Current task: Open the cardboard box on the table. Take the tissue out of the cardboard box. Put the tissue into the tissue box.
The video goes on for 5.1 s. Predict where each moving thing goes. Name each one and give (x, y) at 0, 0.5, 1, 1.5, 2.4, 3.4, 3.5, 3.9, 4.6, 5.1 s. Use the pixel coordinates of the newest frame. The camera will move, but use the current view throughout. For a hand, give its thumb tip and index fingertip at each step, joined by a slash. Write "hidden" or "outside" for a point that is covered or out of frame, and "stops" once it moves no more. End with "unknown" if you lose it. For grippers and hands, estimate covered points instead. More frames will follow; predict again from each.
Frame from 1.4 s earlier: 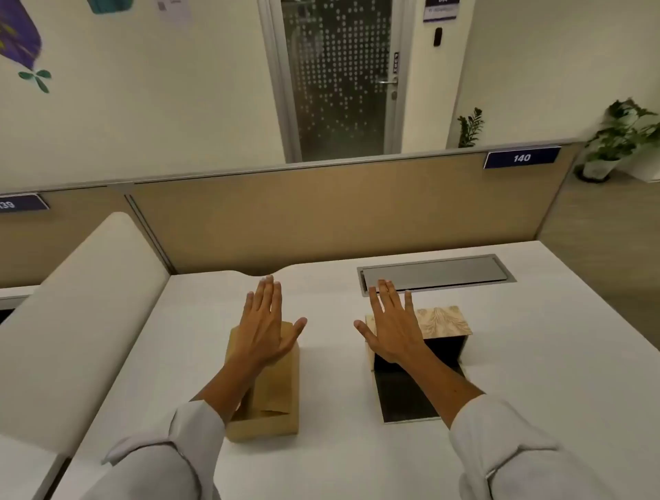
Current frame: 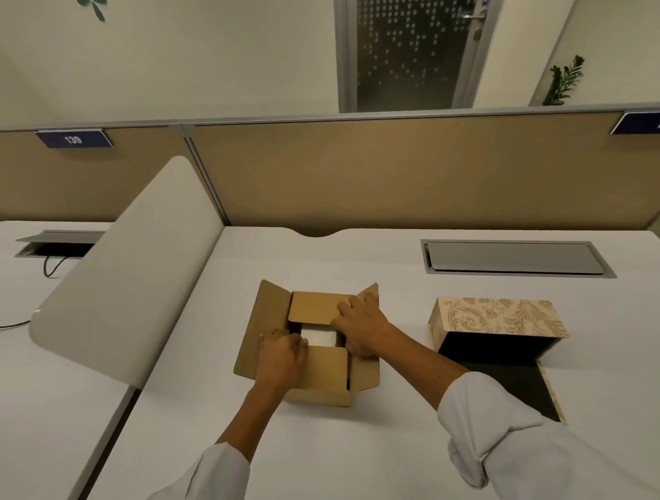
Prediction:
stack of white tissues: (320, 337) (320, 337) (320, 337) (317, 341) (310, 327) (453, 392) (475, 398) (519, 382) (515, 377) (517, 377)
left hand: (303, 339)/(302, 353) (313, 396)/(284, 339) (310, 398)/(285, 393) (309, 395)/(286, 391) (311, 397)/(284, 350) (411, 346)/(399, 342) (429, 355)/(417, 352) (466, 366)/(459, 361) (478, 341)/(475, 356) (474, 338)/(476, 355)
right hand: (350, 339)/(341, 323) (338, 277)/(341, 276) (332, 281)/(334, 277) (309, 329)/(331, 332) (295, 312)/(319, 313) (442, 387)/(423, 377) (476, 392)/(450, 383) (568, 373)/(540, 358) (534, 368)/(527, 364) (539, 364)/(537, 359)

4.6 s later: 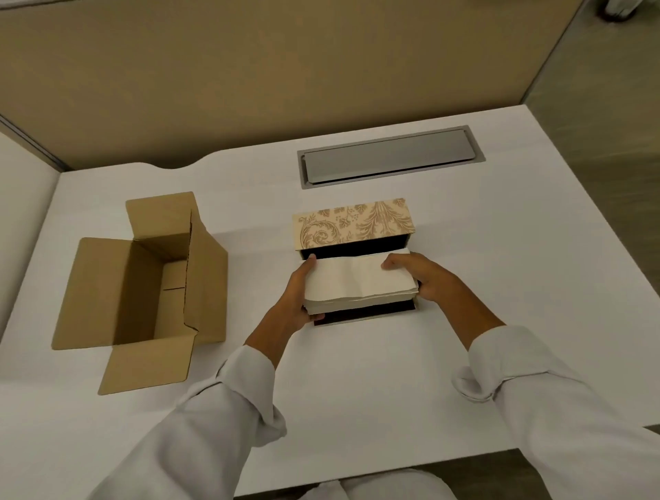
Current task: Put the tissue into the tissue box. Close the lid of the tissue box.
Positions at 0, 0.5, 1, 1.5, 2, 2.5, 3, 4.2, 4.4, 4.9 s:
stack of white tissues: (360, 281) (363, 281) (360, 282) (361, 281) (362, 279) (363, 287) (368, 296) hidden hidden (362, 282)
beige floral tissue box: (356, 245) (356, 245) (356, 245) (356, 245) (356, 245) (358, 256) (358, 266) (362, 288) stops
left hand: (320, 255)/(326, 270) (321, 252)/(327, 268) (318, 261)/(321, 277) (309, 269)/(320, 284) (370, 307)/(363, 277) (373, 310)/(368, 275) (375, 314)/(362, 282) (376, 361)/(360, 318) (372, 358)/(361, 317) (371, 365)/(359, 321)
right hand: (380, 269)/(379, 265) (389, 263)/(387, 259) (394, 273)/(394, 262) (395, 273)/(396, 263) (344, 200)/(348, 183) (322, 233)/(353, 239) (311, 239)/(336, 260) (314, 274)/(349, 290) (330, 280)/(355, 293) (390, 289)/(404, 257)

